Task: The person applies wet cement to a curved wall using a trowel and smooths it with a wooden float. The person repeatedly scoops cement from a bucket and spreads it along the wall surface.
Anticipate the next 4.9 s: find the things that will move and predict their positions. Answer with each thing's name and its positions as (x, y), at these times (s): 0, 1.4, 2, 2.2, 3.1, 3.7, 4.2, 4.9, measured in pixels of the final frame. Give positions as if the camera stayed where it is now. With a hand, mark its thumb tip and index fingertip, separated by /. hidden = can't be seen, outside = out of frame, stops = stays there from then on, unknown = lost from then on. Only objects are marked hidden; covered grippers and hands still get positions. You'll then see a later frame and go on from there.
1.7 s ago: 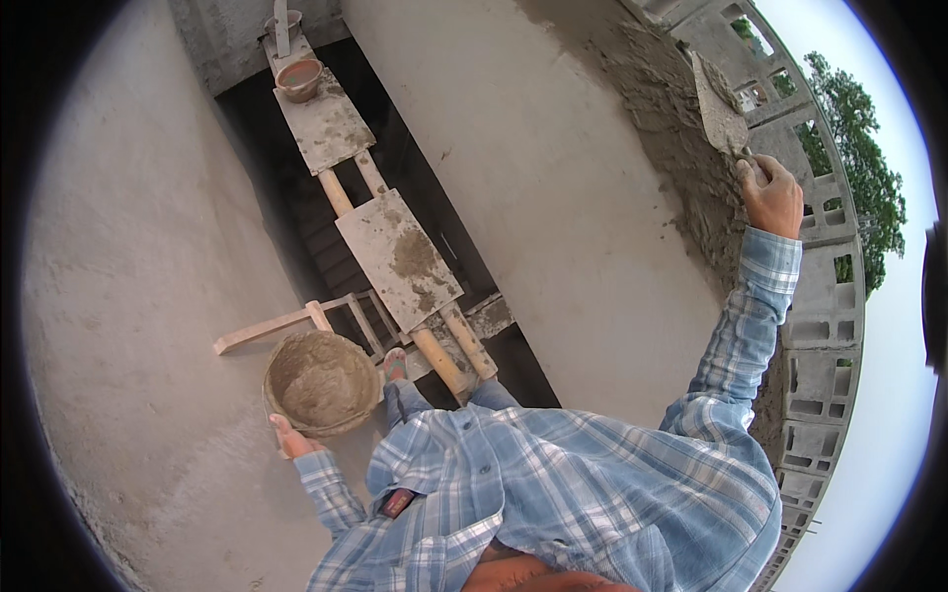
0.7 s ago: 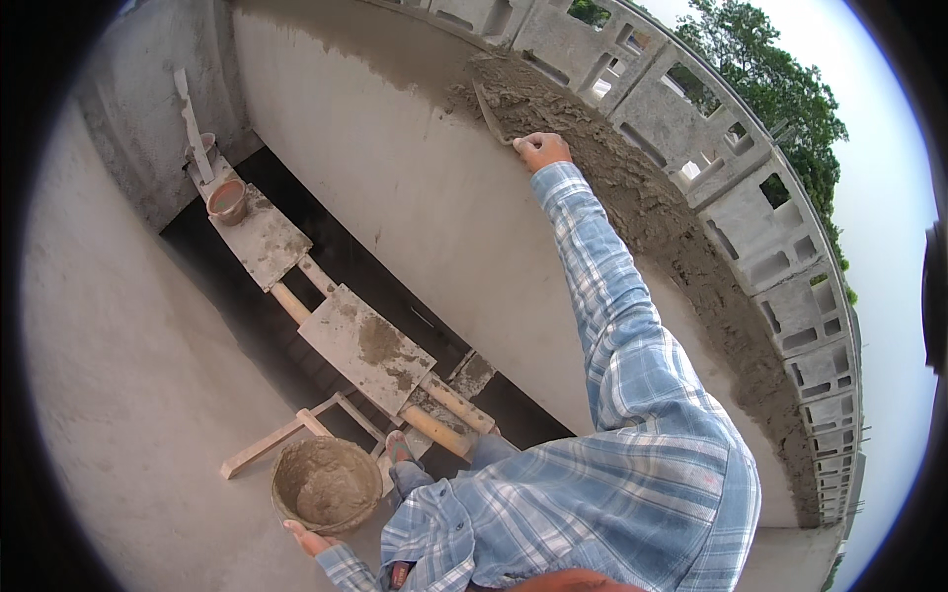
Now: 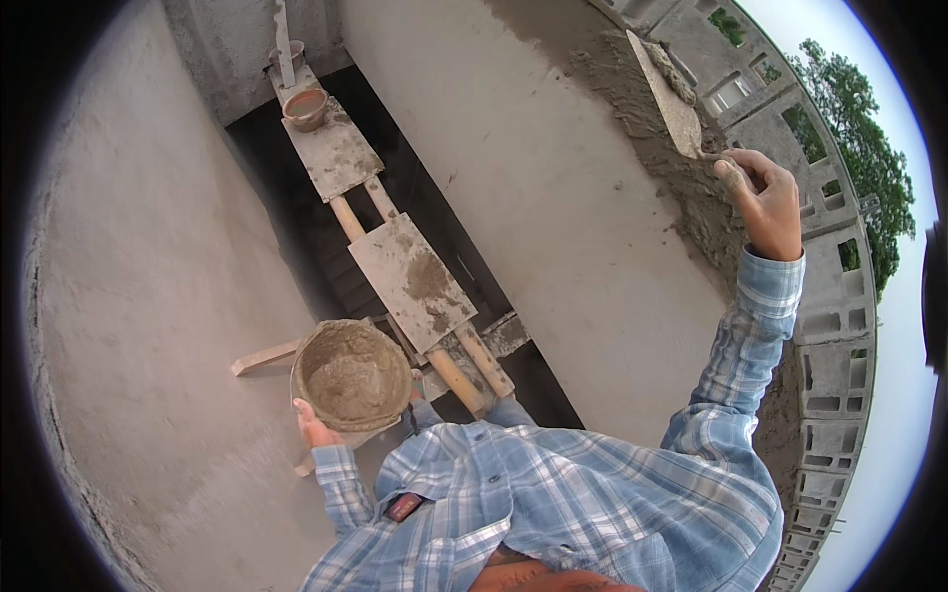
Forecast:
cement-coated bucket: (351, 376) (443, 311) (494, 298) (452, 306) (337, 410) (365, 368) (358, 384) (419, 340)
pointed metal trowel: (671, 104) (517, 301) (525, 308) (589, 201) (719, 162) (672, 228) (681, 199) (736, 328)
left hand: (293, 398)/(304, 391) (376, 297)/(390, 301) (426, 265)/(436, 263) (376, 299)/(385, 289) (279, 422)/(283, 425) (292, 381)/(300, 375) (297, 384)/(300, 390) (359, 315)/(369, 316)
right hand: (721, 164)/(725, 162) (570, 294)/(576, 283) (570, 332)/(570, 323) (633, 247)/(630, 249) (733, 204)/(732, 207) (717, 261)/(709, 262) (704, 238)/(705, 236) (775, 391)/(765, 375)

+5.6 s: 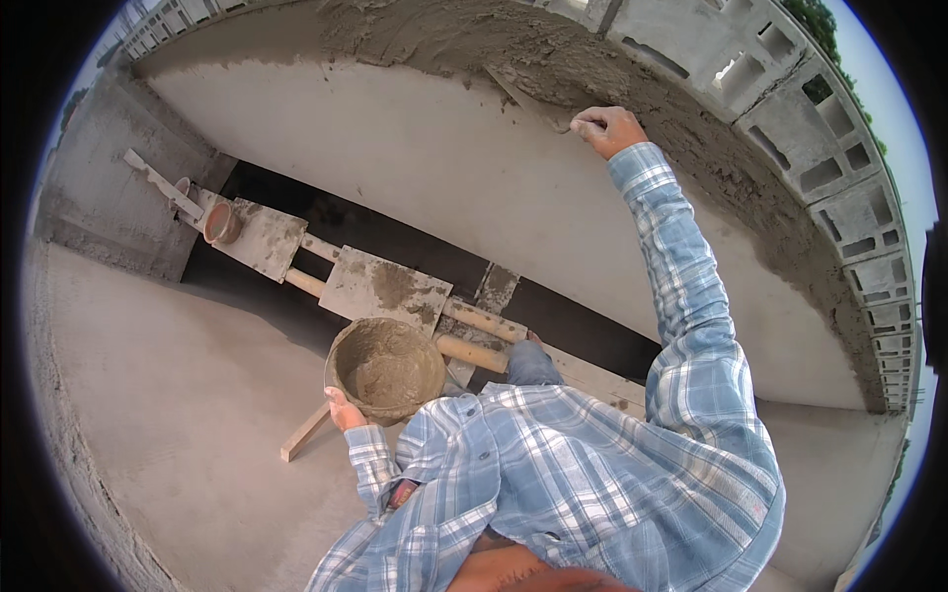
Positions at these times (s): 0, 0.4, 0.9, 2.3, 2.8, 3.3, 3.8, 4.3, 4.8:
cement-coated bucket: (384, 370) (390, 349) (458, 272) (455, 245) (448, 250) (508, 250) (529, 232) (542, 242) (546, 242)
pointed metal trowel: (533, 104) (655, 97) (472, 253) (459, 266) (440, 273) (507, 282) (564, 234) (661, 125) (691, 107)
left hand: (325, 382)/(337, 379) (329, 357)/(345, 353) (397, 251)/(410, 269) (391, 211)/(407, 231) (389, 215)/(404, 231) (454, 199)/(465, 226) (436, 187)/(465, 189) (456, 196)/(485, 199) (460, 198)/(479, 202)
right hand: (583, 129)/(588, 126) (702, 135)/(708, 127) (518, 274)/(526, 255) (506, 279)/(498, 263) (485, 309)/(487, 291) (535, 304)/(544, 296) (608, 268)/(618, 256) (732, 158)/(729, 170) (732, 150)/(728, 151)

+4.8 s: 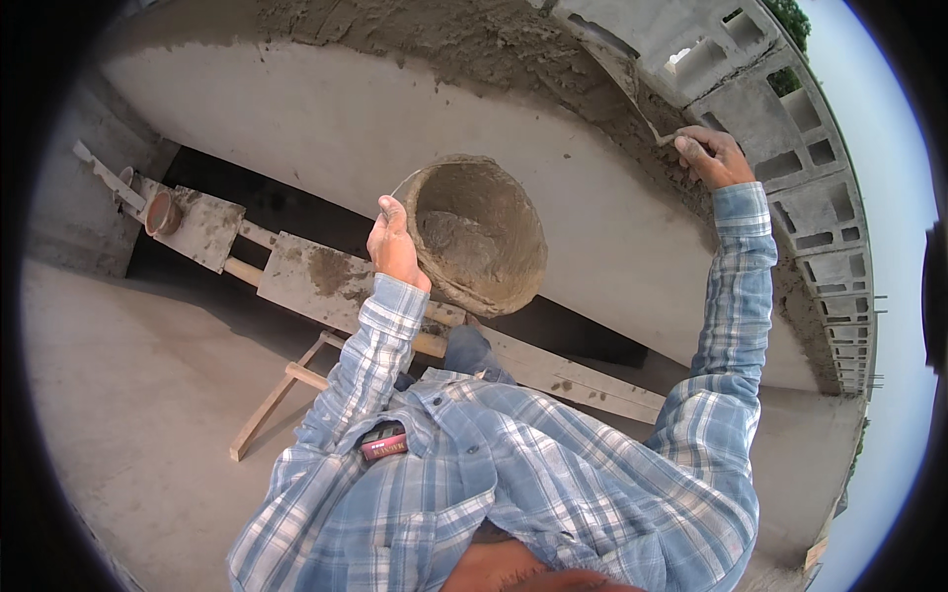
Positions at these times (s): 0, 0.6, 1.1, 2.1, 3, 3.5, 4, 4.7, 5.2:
cement-coated bucket: (472, 235) (460, 232) (445, 238) (430, 246) (407, 249) (383, 255) (410, 237) (303, 338) (255, 362)
pointed metal trowel: (634, 96) (568, 139) (528, 65) (612, 78) (595, 118) (529, 98) (602, 87) (553, 216) (583, 177)
left hand: (383, 194)/(404, 195) (367, 198)/(392, 195) (355, 208)/(380, 205) (351, 226)/(373, 225) (327, 238)/(347, 236) (305, 251)/(323, 248) (326, 223)/(347, 219) (252, 362)/(266, 361) (216, 403)/(228, 401)
right hand: (676, 143)/(671, 143) (662, 179)/(645, 178) (569, 107)/(572, 110) (638, 125)/(637, 123) (663, 164)/(664, 149) (575, 121)/(581, 118) (644, 141)/(644, 138) (552, 250)/(563, 252) (583, 210)/(596, 205)

